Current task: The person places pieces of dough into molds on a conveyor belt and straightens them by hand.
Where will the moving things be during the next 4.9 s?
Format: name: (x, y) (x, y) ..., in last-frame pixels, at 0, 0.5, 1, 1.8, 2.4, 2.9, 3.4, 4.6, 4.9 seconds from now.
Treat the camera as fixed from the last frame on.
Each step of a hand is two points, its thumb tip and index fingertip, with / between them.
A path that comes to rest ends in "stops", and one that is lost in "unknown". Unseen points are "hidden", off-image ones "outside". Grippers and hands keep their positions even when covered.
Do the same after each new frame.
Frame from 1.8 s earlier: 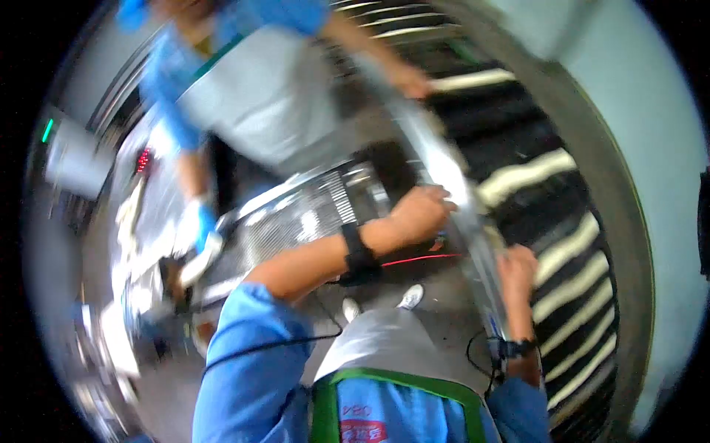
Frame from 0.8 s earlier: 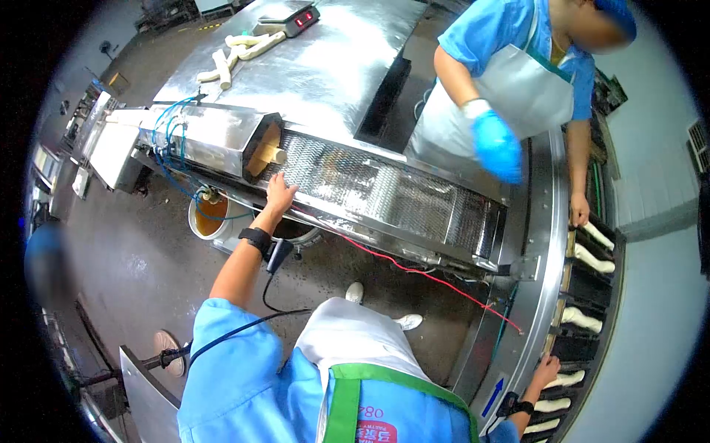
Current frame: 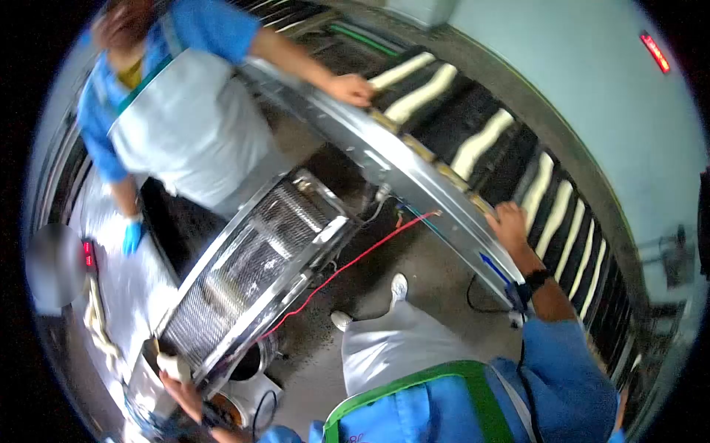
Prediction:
long pale dough log: (172, 365) (342, 102) (516, 156) (495, 146) (439, 77) stops
left hand: (164, 365)/(162, 355) (433, 118)/(417, 110) (510, 177)/(514, 164) (519, 170)/(513, 167) (484, 192)/(479, 182) (479, 194)/(482, 169) (448, 183)/(448, 152) (183, 341)/(189, 341) (178, 357)/(182, 362)
right hand: (488, 217)/(498, 212) (500, 221)/(505, 215) (504, 219)/(505, 211) (498, 219)/(499, 210) (490, 207)/(494, 188) (489, 201)/(489, 176) (463, 175)/(461, 146) (399, 257)/(397, 222) (421, 269)/(423, 239)

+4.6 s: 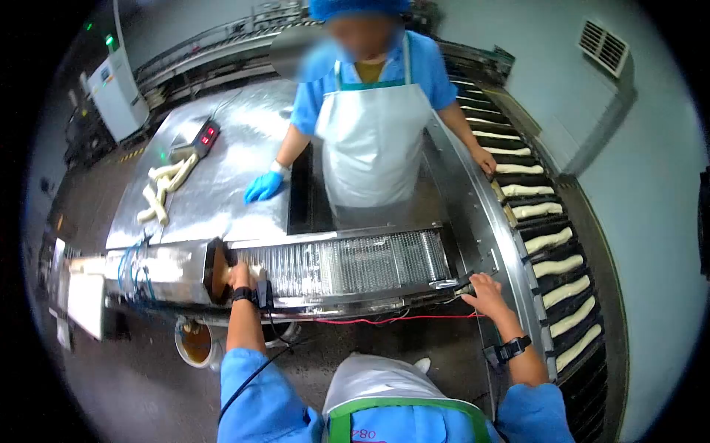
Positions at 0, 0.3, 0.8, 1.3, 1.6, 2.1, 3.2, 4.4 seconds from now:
long pale dough log: (251, 272) (260, 270) (283, 282) (601, 291) (590, 367) (584, 368) (583, 354) (583, 354)
left hand: (243, 261)/(243, 266) (238, 264)/(234, 271) (283, 269)/(278, 255) (611, 319)/(624, 303) (590, 372)/(588, 366) (564, 389)/(567, 388) (246, 288)/(234, 284) (245, 280)/(235, 290)
right hand: (464, 298)/(473, 278) (469, 315)/(479, 299) (491, 341)/(501, 328) (556, 390)/(564, 381) (566, 407)/(573, 403) (580, 372)/(582, 370) (536, 340)/(547, 325) (490, 325)/(495, 306)

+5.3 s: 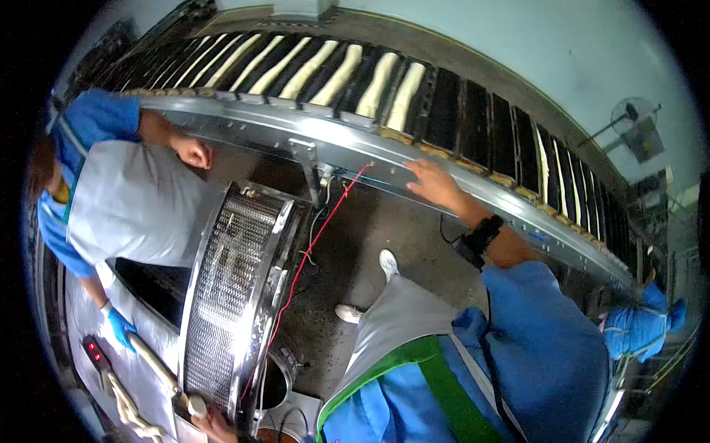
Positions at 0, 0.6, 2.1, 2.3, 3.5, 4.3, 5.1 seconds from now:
long pale dough log: (196, 406) (305, 71) (452, 86) stops
long pale dough log: hidden hidden outside outside (579, 127) (548, 125) (549, 123)
left hand: (199, 385)/(196, 378) (370, 115)/(354, 108) (416, 365)/(404, 361) (352, 418)/(340, 425) (583, 131)/(553, 110) (544, 158)/(547, 156) (538, 165)/(535, 165)
right hand: (411, 187)/(407, 164) (515, 162)/(517, 144) (542, 191)/(546, 189) (542, 189)/(548, 188) (548, 189)/(548, 182) stops

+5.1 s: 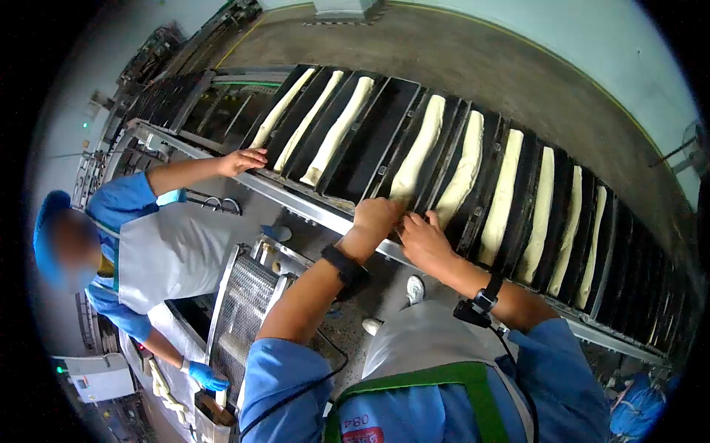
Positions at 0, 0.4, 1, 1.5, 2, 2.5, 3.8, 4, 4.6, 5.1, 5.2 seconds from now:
long pale dough log: (419, 150) (392, 167) (392, 167) (392, 167) (392, 167) (392, 167) hidden hidden hidden hidden hidden
long pale dough log: hidden hidden hidden hidden (221, 406) (228, 387) (531, 219) (526, 207) (468, 164) (476, 150) (476, 150)
left hand: (390, 215)/(391, 213) (335, 279)/(340, 262) (267, 403)/(265, 397) (263, 386)/(261, 380) (252, 394)/(246, 389) (227, 377)/(227, 375) (504, 262)/(509, 241) (504, 247)/(513, 229) (467, 207)/(473, 188) (413, 305)/(414, 290) (388, 324)/(388, 310)
right hand: (406, 247)/(406, 233) (395, 251)/(396, 239) (385, 228)/(391, 218) (364, 235)/(366, 221) (326, 275)/(318, 258) (342, 307)/(336, 292) (575, 320)/(581, 307) (583, 322)/(589, 310) (573, 316)/(576, 302) (566, 323)/(568, 316) (564, 320)/(568, 312)

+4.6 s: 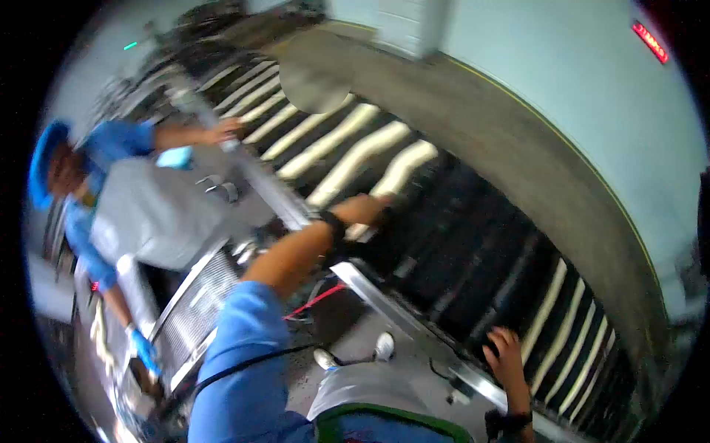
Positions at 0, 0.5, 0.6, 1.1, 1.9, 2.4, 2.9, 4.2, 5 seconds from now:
long pale dough log: hidden hidden hidden hidden hidden (176, 345) (154, 372) (499, 263) (489, 264)
left hand: (378, 215)/(389, 199) (302, 290)/(305, 277) (281, 305)/(283, 292) (202, 347)/(201, 343) (184, 358)/(177, 357) (170, 344)/(172, 339) (150, 355)/(155, 347) (446, 305)/(455, 301) (259, 351)/(268, 342)
right hand: (486, 350)/(491, 335) (486, 362)/(491, 355) (484, 358)/(491, 351) (485, 358)/(490, 355) (495, 348)/(500, 350) (485, 353)/(494, 348) (480, 354)/(486, 351) (486, 359)/(489, 354) (443, 320)/(452, 315)

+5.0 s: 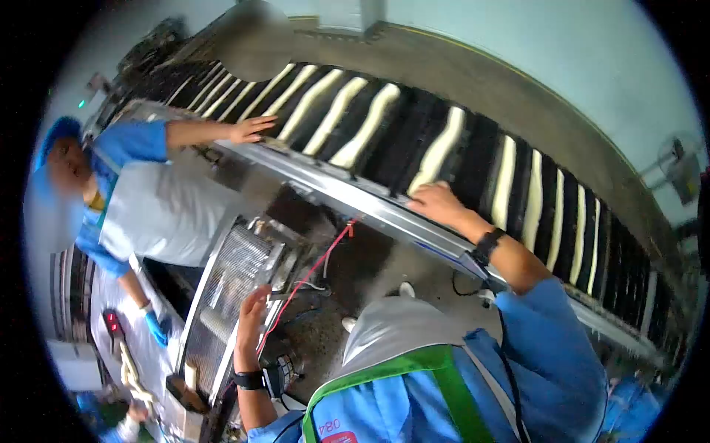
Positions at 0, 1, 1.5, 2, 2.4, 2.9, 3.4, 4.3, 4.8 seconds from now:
long pale dough log: hidden hidden hidden (195, 384) (202, 381) (173, 391) (297, 132) (408, 137) (408, 137)
left hand: (264, 300)/(270, 290) (208, 375)/(209, 371) (200, 382)/(203, 387) (201, 378)/(207, 386) (195, 372)/(198, 375) (172, 407)/(165, 397) (290, 172)/(312, 153) (368, 305)/(363, 288) (322, 328)/(317, 314)
right hand: (414, 205)/(420, 202) (471, 226)/(483, 222) (464, 228)/(478, 224) (463, 225)/(479, 221) (465, 228)/(478, 226) (442, 236)/(453, 230) (444, 238)/(452, 231) (439, 241)/(436, 214) (428, 251)/(428, 224)

